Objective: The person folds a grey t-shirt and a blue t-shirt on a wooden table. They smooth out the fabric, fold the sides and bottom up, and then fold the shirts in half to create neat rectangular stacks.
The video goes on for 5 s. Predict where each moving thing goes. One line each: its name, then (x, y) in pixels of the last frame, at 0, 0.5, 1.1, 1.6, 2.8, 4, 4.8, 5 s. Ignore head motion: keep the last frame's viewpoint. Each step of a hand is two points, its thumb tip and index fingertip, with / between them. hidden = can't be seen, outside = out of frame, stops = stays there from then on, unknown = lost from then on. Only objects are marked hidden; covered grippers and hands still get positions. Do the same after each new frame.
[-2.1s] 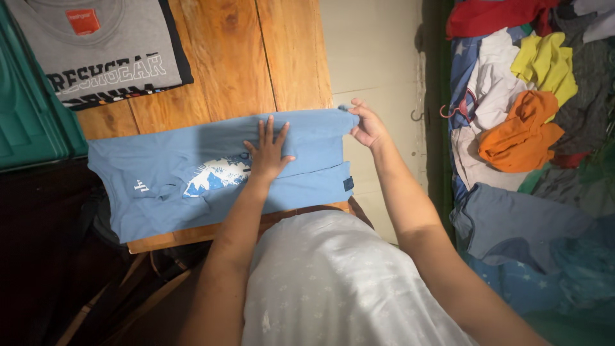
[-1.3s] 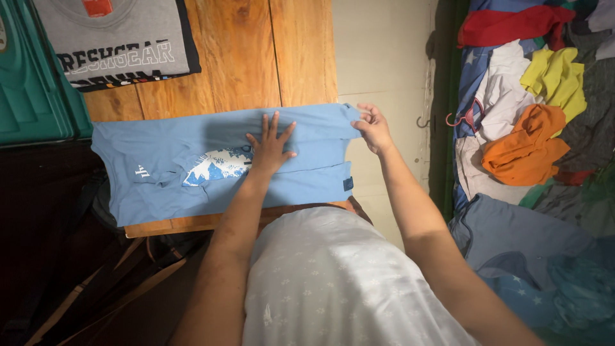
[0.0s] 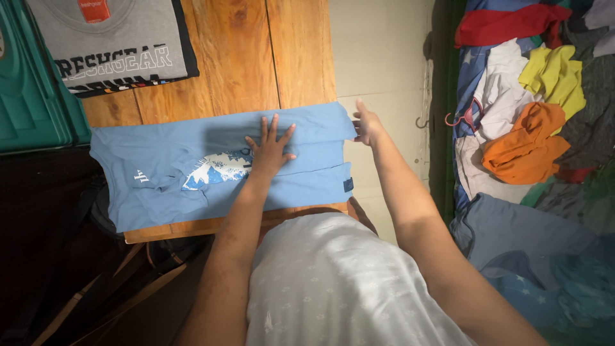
light blue t-shirt: (223, 167) (220, 171) (222, 176) (217, 175) (204, 176) stops
left hand: (294, 159)/(294, 126) (288, 160)/(285, 129) (164, 195)/(151, 188) (171, 193)/(162, 191) (152, 208)/(150, 194) (133, 176)/(121, 156) (125, 213)/(113, 205) (120, 215)/(108, 209)
right hand: (357, 104)/(354, 112) (357, 120)/(365, 104) (248, 145)/(242, 136) (180, 175)/(173, 170) (198, 169)/(192, 168) (176, 155)/(183, 153) (229, 203)/(229, 188) (242, 198)/(244, 189)

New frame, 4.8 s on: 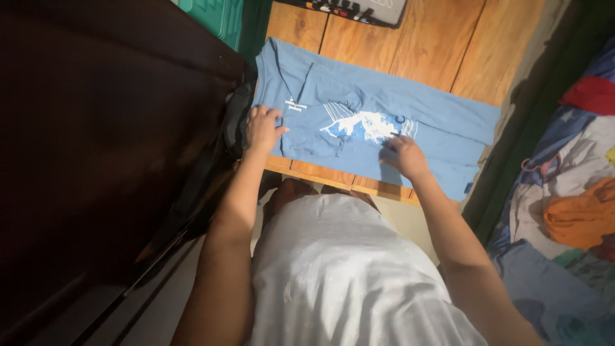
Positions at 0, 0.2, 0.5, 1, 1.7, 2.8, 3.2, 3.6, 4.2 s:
light blue t-shirt: (370, 121) (370, 122) (373, 126) (374, 130) (420, 118) (424, 104) (411, 104) (406, 106) (401, 112)
left hand: (286, 130)/(280, 118) (285, 129)/(277, 120) (287, 124)/(280, 115) (344, 142)/(352, 128) (445, 136)/(454, 124) (456, 132)/(474, 114) (367, 103)/(364, 88) (338, 75)/(317, 73) (328, 82)/(319, 80)
right hand: (383, 160)/(390, 146) (395, 160)/(400, 153) (411, 160)/(418, 153) (474, 183)/(486, 174) (518, 148)/(513, 149) (521, 130)/(541, 119) (480, 125)/(501, 103) (463, 137)/(496, 106) (458, 141)/(491, 107)

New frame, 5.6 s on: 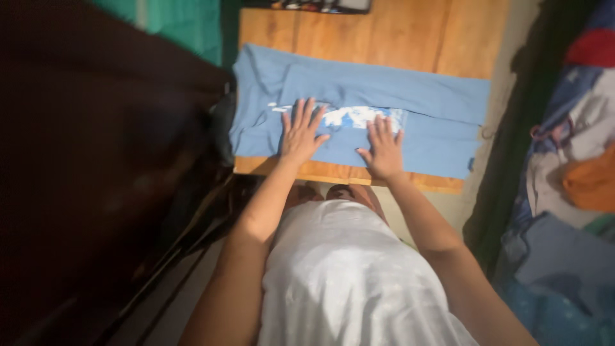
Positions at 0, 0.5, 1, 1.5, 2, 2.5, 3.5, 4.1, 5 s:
light blue t-shirt: (357, 115) (368, 106) (367, 107) (384, 109) (358, 113) (346, 119) (340, 118) (338, 119) (378, 125)
left hand: (324, 136)/(319, 107) (375, 123)/(382, 97) (431, 134)/(443, 102) (456, 148)/(470, 116) (440, 95)/(427, 85) (373, 103)/(363, 82) (364, 146)/(373, 101) (357, 152)/(369, 100) (383, 165)/(383, 136)
right hand: (357, 150)/(371, 122) (422, 122)/(450, 102) (497, 114)/(471, 119) (515, 115)/(500, 111) (438, 113)/(444, 97) (359, 136)/(380, 108) (392, 107)/(416, 85) (383, 156)/(398, 134) (450, 148)/(459, 116)

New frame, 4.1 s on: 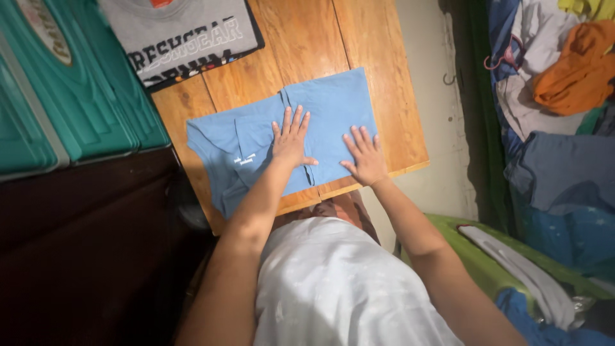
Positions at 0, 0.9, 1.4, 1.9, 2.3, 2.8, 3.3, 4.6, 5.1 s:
light blue t-shirt: (284, 142) (320, 138) (281, 158) (266, 152) (273, 140) (281, 143) (325, 73) (322, 94) (317, 102)
left hand: (315, 166)/(307, 113) (343, 171)/(332, 143) (248, 150)/(240, 134) (248, 174)/(224, 142) (246, 132)/(236, 103) (292, 104)/(287, 77) (277, 64)/(274, 45) (271, 137)/(268, 139) (271, 127)/(265, 122)
right hand: (341, 160)/(348, 134) (393, 138)/(389, 105) (267, 194)/(265, 151) (285, 159)/(297, 131) (308, 161)/(330, 147) (322, 164)/(328, 153) (387, 95)/(386, 85) (376, 125)/(375, 128) (376, 109)/(378, 112)

